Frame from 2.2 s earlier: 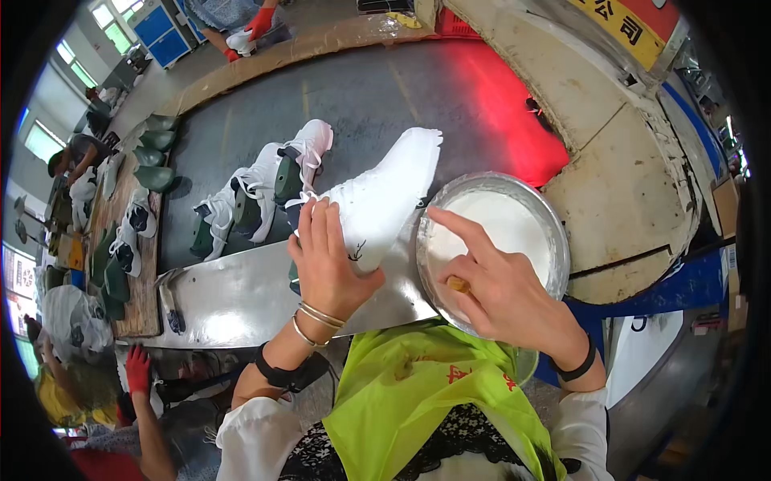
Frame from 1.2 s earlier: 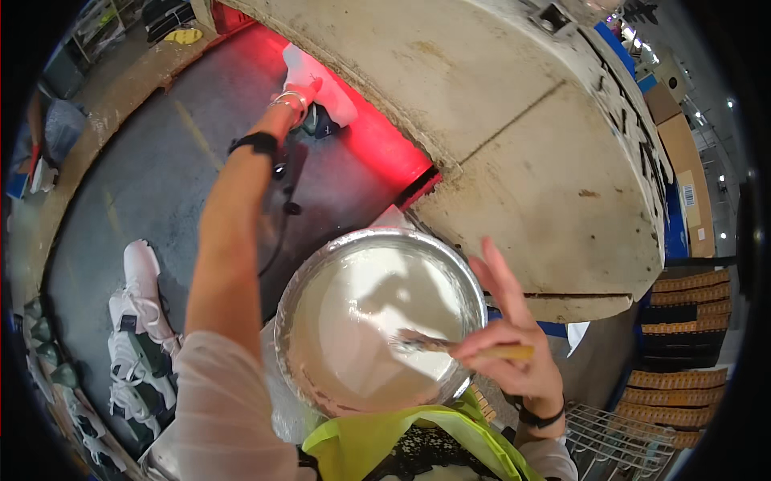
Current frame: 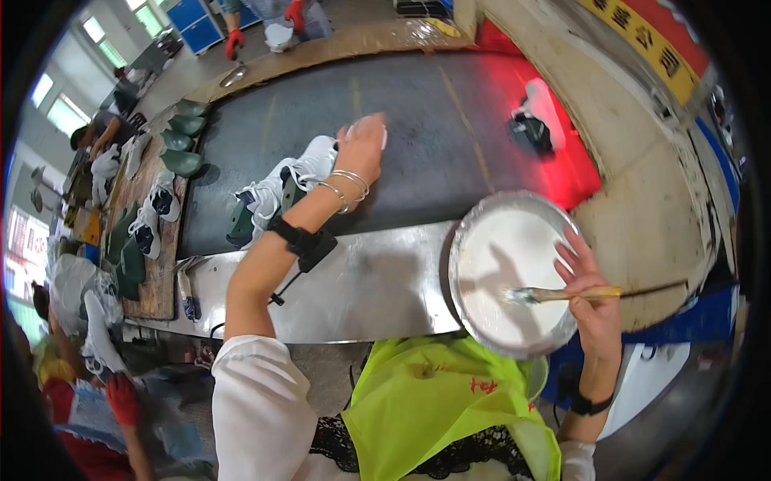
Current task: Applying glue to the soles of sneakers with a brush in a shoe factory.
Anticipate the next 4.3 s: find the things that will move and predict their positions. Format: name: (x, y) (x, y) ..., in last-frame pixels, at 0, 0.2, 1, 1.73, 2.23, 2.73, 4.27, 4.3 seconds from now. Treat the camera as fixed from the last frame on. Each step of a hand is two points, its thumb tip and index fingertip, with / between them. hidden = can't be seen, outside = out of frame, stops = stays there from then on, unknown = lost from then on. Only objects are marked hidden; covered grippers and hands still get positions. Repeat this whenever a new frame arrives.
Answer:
wooden-handled glue brush: (564, 293) (582, 266) (566, 296) (518, 214) (556, 259) (498, 268) (555, 280) (552, 284)
white sneaker on green last: (361, 144) (371, 151) (377, 222) (412, 280) (371, 271) (344, 292) (453, 280) (451, 280)
left hand: (378, 152)/(381, 125) (387, 167)/(343, 134) (361, 206)/(388, 208) (380, 293)/(406, 297) (340, 313)/(358, 315) (328, 355)/(349, 357) (431, 282)/(446, 286) (432, 283)/(446, 285)
right hand: (563, 308)/(560, 296) (589, 270)/(585, 262) (580, 292)/(574, 283) (513, 208)/(513, 206) (557, 255)/(553, 250) (498, 272)/(500, 267) (552, 274)/(550, 270) (550, 281)/(549, 276)

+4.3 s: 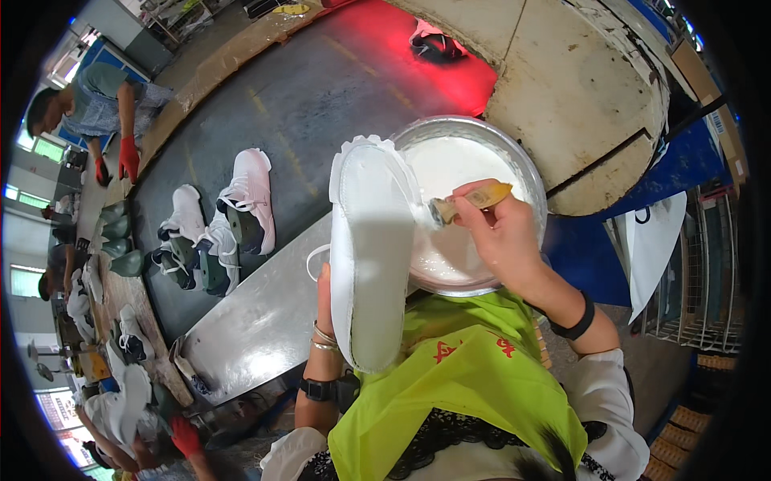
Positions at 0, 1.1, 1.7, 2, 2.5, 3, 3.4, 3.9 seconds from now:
wooden-handled glue brush: (465, 202) (428, 129) (425, 125) (427, 156) (446, 183) (402, 207) (429, 190) (521, 181)
white sneaker on green last: (371, 250) (399, 257) (397, 261) (394, 262) (376, 263) (372, 284) (345, 266) (391, 54)
left hand: (356, 263)/(370, 257) (349, 260)/(374, 252) (342, 260)/(368, 250) (340, 260)/(369, 248) (321, 267)/(363, 256) (312, 278)/(354, 265) (301, 266)/(335, 254) (377, 48)/(378, 67)
right hand: (459, 201)/(457, 196) (427, 115)/(424, 123) (428, 113)/(433, 124) (418, 163)/(416, 170) (442, 183)/(439, 178) (397, 216)/(394, 208) (432, 177)/(431, 185) (526, 186)/(522, 178)

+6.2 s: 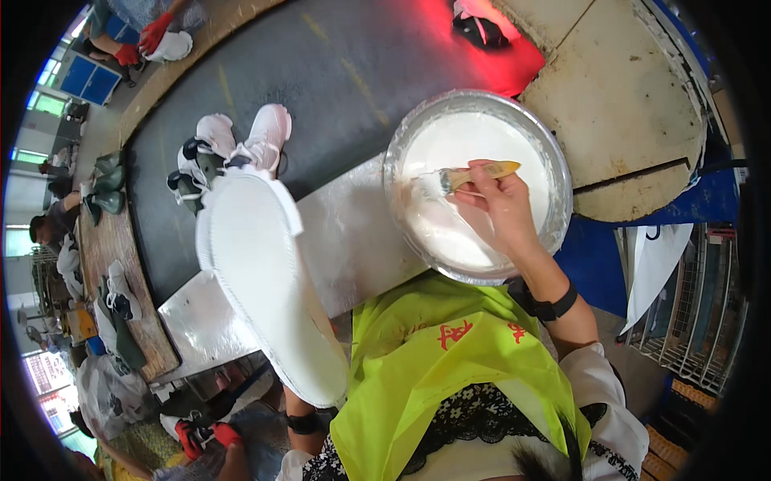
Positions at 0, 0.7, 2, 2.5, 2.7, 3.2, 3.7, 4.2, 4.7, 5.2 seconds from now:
wooden-handled glue brush: (467, 177) (477, 125) (478, 188) (471, 196) (498, 134) (495, 176) (472, 77) (474, 87) (458, 87) (428, 108)
white sneaker on green last: (267, 283) (319, 234) (377, 216) (387, 214) (376, 215) (373, 214) (389, 228) (386, 226) (371, 231) (350, 208)
left hand: (278, 331)/(299, 305) (293, 261)/(326, 248) (341, 230)/(384, 227) (345, 227)/(389, 227) (338, 230)/(379, 225) (331, 230)/(371, 219) (340, 244)/(357, 232) (332, 242)/(356, 233) (319, 250)/(349, 239) (295, 222)/(339, 213)
right hand: (477, 165)/(467, 166) (478, 121)/(474, 119) (481, 180)/(478, 172) (471, 202)/(467, 188) (501, 124)/(490, 126) (504, 161)/(490, 158) (482, 63)/(469, 83) (481, 79)/(470, 90) (467, 81)/(454, 79) (437, 119)/(427, 95)

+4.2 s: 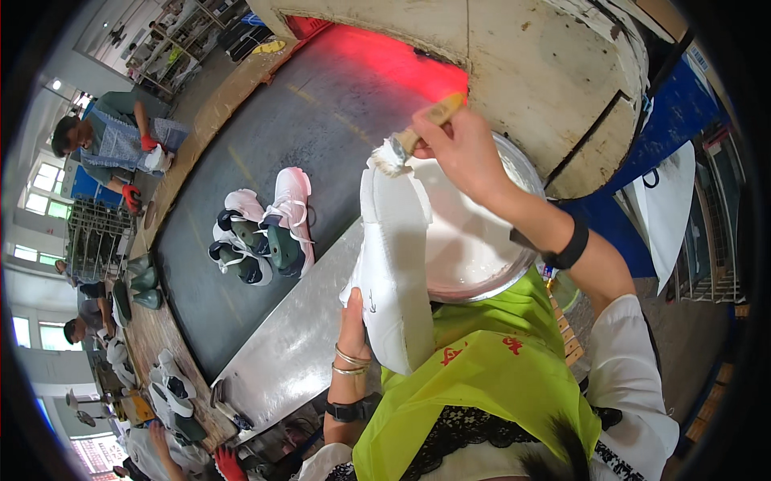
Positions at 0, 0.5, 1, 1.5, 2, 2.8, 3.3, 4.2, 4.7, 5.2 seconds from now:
wooden-handled glue brush: (417, 132) (401, 139) (384, 162) (487, 180) (511, 178) (482, 194) (501, 195) (457, 180) (388, 169) (398, 214)
white sneaker on green last: (394, 262) (382, 269) (358, 252) (375, 86) (423, 62) stops
white sneaker on green last: (290, 221) (290, 221) (290, 221) (290, 221) (290, 221) (258, 240) (259, 237) (388, 295) (409, 288) (406, 292)
left hand: (353, 285)/(374, 275) (344, 293)/(369, 281) (318, 273)/(354, 260) (354, 79)/(364, 92) (386, 88)/(368, 87) (280, 265)/(239, 232) (271, 244)/(241, 237) (390, 321)/(377, 290) (415, 319)/(390, 281) (416, 319)/(387, 280)
right hand: (419, 124)/(417, 135) (403, 133)/(398, 133) (393, 168)/(379, 154) (487, 189)/(481, 179) (521, 182)/(518, 173) (493, 195)/(481, 198) (510, 190)/(503, 186) (454, 180)/(454, 177) (386, 159)/(392, 169) (394, 202)/(394, 205)

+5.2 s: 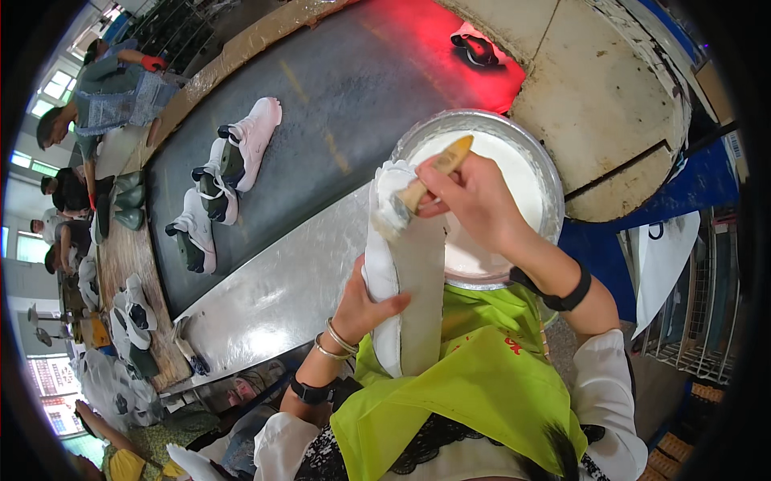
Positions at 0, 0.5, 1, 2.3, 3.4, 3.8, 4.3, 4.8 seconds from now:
wooden-handled glue brush: (424, 183) (426, 158) (441, 146) (371, 198) (541, 162) (538, 158) (522, 146) (512, 150)
white sneaker on green last: (405, 267) (410, 271) (407, 268) (374, 276) (472, 52) stops
white sneaker on green last: (251, 142) (251, 142) (251, 142) (251, 142) (251, 142) (250, 99) (254, 97) (255, 116)
left hand: (409, 298)/(386, 250) (411, 302)/(388, 252) (405, 302)/(382, 251) (373, 306)/(351, 262) (426, 60)/(393, 46) (276, 120)/(241, 114) (293, 129)/(254, 128) (300, 116)/(279, 131)
right hand: (426, 168)/(422, 173) (424, 146)/(427, 159) (439, 141)/(435, 142) (365, 210)/(365, 205) (550, 164)/(543, 167) (550, 158)/(537, 160) (548, 147)/(539, 149) (541, 149)/(528, 149)

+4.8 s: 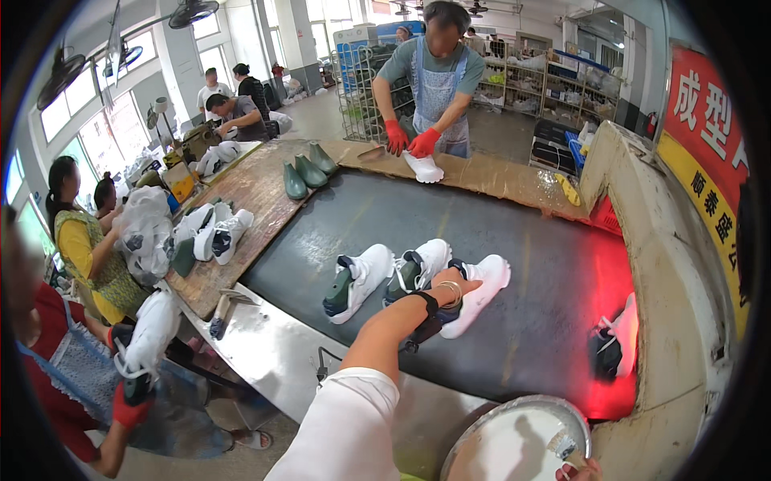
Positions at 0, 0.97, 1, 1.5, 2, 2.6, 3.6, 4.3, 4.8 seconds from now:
wooden-handled glue brush: (573, 457) (547, 451) (539, 451) (535, 441) (523, 455) (562, 411) (531, 477) (525, 456) (551, 472)
white sneaker on green last: (473, 292) (419, 434) (420, 433) (448, 450) (444, 438) (456, 446) (439, 431) (427, 423) (489, 382)
left hand: (480, 287)/(456, 277) (390, 424)/(413, 434) (388, 426)/(410, 439) (433, 433)/(448, 447) (430, 421)/(448, 439) (436, 423)/(451, 439) (417, 412)/(440, 425) (404, 406)/(431, 420) (465, 351)/(489, 373)
right hand: (587, 470)/(582, 462) (541, 450)/(543, 447) (541, 450)/(544, 446) (530, 441)/(533, 433) (524, 455)/(527, 450) (572, 410)/(566, 404) (522, 477)/(528, 467) (526, 456)/(521, 450) (555, 473)/(558, 464)

